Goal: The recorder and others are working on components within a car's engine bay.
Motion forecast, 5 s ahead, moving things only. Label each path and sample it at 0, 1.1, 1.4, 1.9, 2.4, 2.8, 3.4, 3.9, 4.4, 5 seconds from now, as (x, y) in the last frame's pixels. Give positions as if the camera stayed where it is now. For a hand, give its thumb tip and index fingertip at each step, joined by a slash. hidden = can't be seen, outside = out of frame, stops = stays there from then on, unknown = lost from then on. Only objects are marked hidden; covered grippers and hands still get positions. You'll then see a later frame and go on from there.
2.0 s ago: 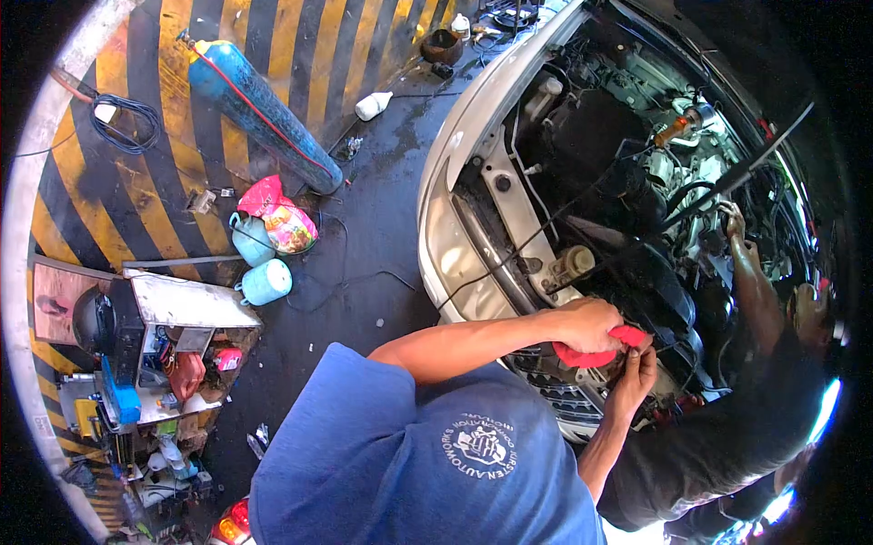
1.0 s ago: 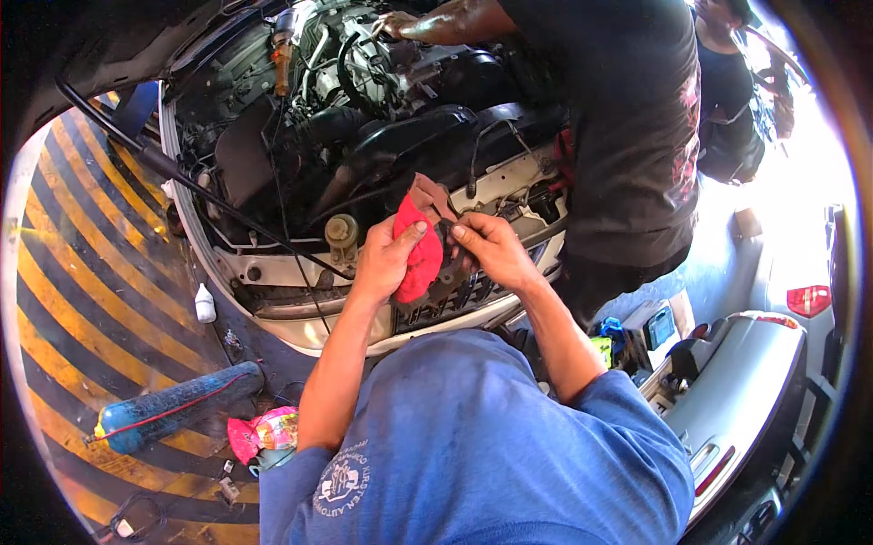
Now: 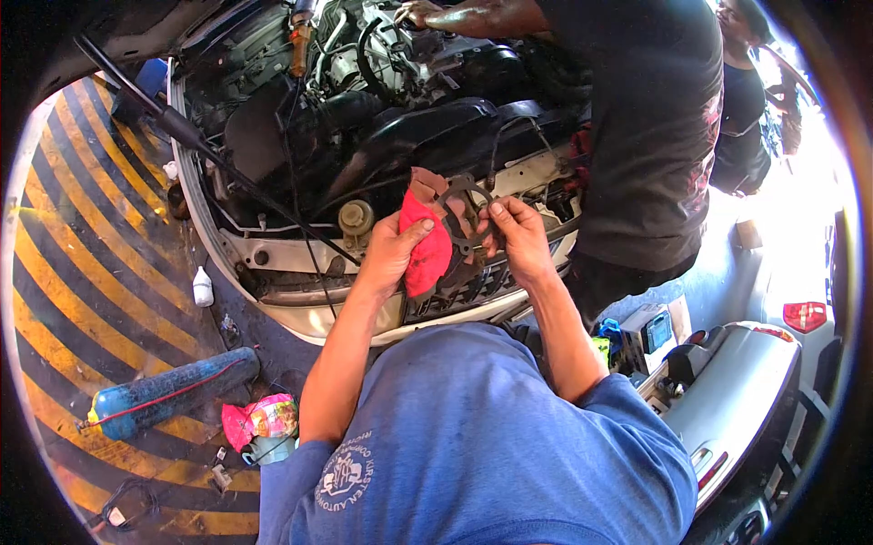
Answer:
red and black cloth: (427, 240) (431, 240) (421, 234) (435, 230) (395, 232) (453, 228) (443, 229) (412, 226) (441, 279) (388, 300)
flat metal gasket: (468, 215) (476, 233) (472, 224) (464, 202) (517, 189) (479, 189) (485, 199) (471, 234) (472, 248) (529, 224)
left hand: (429, 218)/(435, 214) (437, 220)/(443, 219) (424, 213)/(429, 212) (436, 207)/(440, 207) (395, 206)/(400, 206) (457, 205)/(458, 201) (451, 211)/(452, 208) (418, 211)/(418, 206) (450, 258)/(453, 258) (395, 293)/(402, 284)
right hand: (490, 206)/(481, 217) (477, 200)/(468, 214) (488, 198)/(480, 208) (467, 208)/(465, 213) (535, 178)/(531, 181) (488, 193)/(484, 196) (497, 196)/(498, 204) (476, 235)/(477, 236) (482, 253)/(480, 257) (535, 234)/(548, 227)

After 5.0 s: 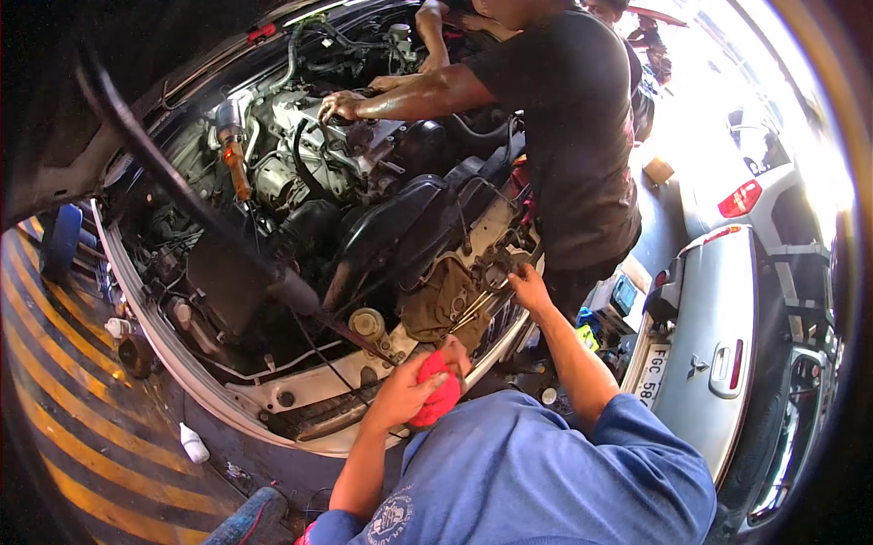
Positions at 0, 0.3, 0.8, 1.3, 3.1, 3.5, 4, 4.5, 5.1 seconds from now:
red and black cloth: (438, 383) (410, 385) (404, 378) (404, 382) (437, 352) (422, 373) stops
left hand: (444, 374)/(441, 365) (413, 376)/(413, 364) (412, 361)/(408, 347) (409, 365)/(403, 351) (447, 340)/(438, 328) (430, 357)/(425, 346) stops
right hand: (509, 272)/(515, 262) (508, 283)/(515, 270) (495, 279)/(506, 267) (496, 269)/(501, 265) (528, 277)/(526, 274) (522, 276)/(521, 273) (515, 270)/(513, 268) (514, 265)/(510, 262) (517, 258)/(519, 253)

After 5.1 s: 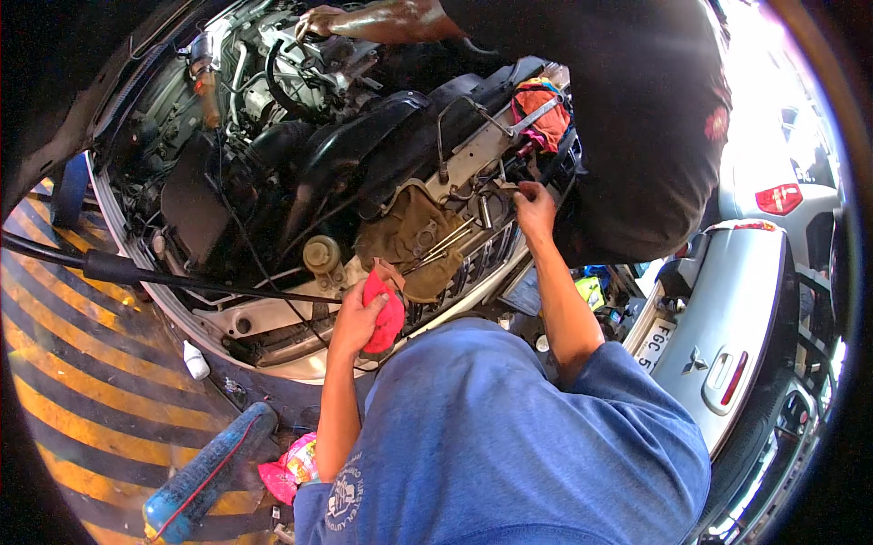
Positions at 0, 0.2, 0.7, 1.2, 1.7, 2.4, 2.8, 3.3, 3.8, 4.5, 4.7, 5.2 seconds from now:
red and black cloth: (385, 308) (386, 307) (385, 308) (385, 303) (369, 300) (410, 279) (416, 260) (444, 153) (391, 243) stops
left hand: (386, 294)/(384, 282) (388, 293)/(388, 282) (388, 293)/(387, 282) (390, 289)/(390, 276) (376, 288)/(377, 272) (399, 279)/(398, 252) (387, 313)/(376, 273) (303, 332)/(292, 306) (383, 324)/(375, 298) (398, 281)/(396, 254) stops
right hand: (514, 193)/(518, 188) (514, 212)/(519, 210) (501, 201)/(509, 202) (490, 190)/(488, 189) (476, 181)/(465, 176) (420, 290)/(417, 266) (425, 269)/(422, 242) (474, 158)/(457, 131) (441, 230)/(439, 219) (432, 235)/(432, 221) (436, 237)/(439, 225) (497, 215)/(500, 211)

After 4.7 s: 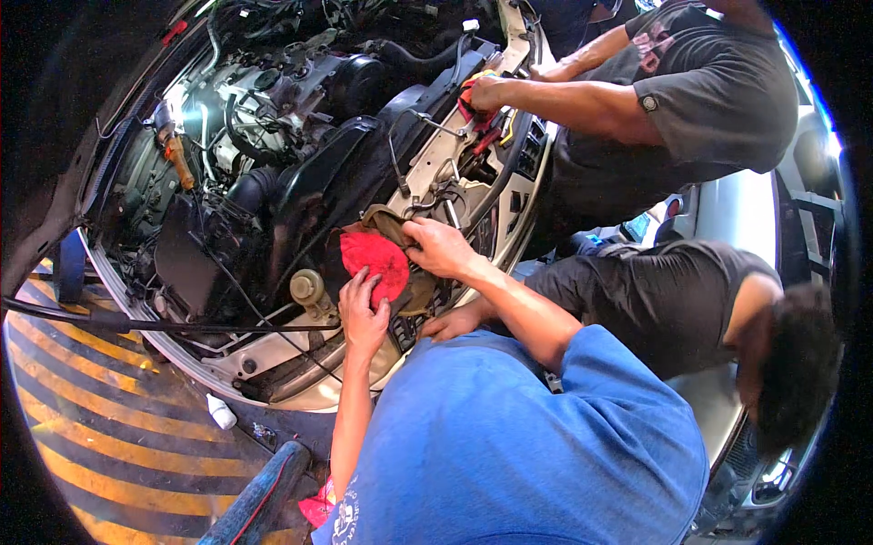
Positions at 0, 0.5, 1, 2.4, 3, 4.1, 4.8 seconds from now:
red and black cloth: (371, 263) (371, 263) (374, 267) (374, 267) (374, 267) (367, 268) (384, 230)
left hand: (382, 301)/(377, 276) (382, 299)/(379, 277) (393, 316)/(394, 302) (447, 343)/(449, 340) (504, 316)/(516, 305) (424, 328)/(427, 316) (381, 328)/(385, 314)
right hand: (411, 250)/(411, 237) (466, 216)/(469, 211) (481, 205)/(486, 197) (480, 325)/(479, 329) (520, 315)/(524, 310) (402, 284)/(404, 270) (374, 242)/(363, 221)

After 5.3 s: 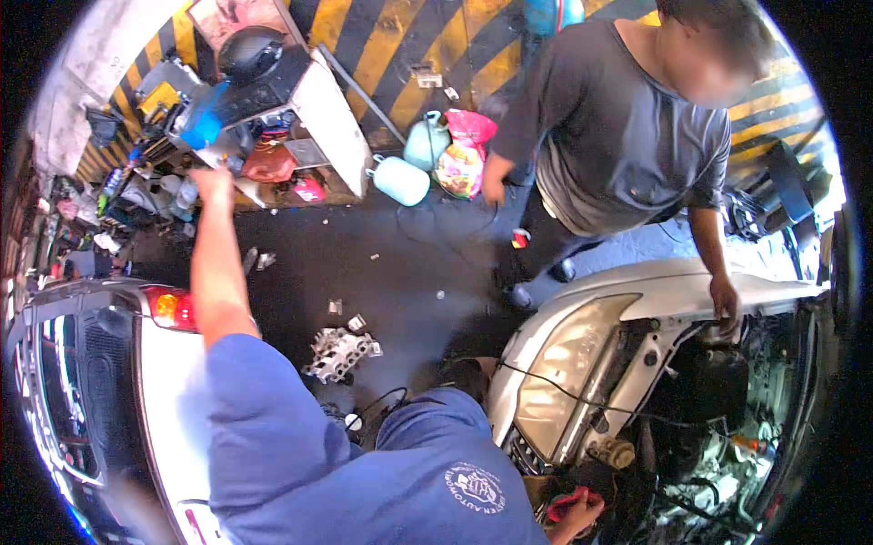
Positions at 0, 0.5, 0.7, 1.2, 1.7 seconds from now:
red and black cloth: (576, 501) (572, 490) (576, 478) stops
left hand: (232, 167)/(228, 168) (517, 361)/(524, 355) (586, 392)/(596, 393) (696, 299)/(713, 278) (692, 299)/(713, 275)

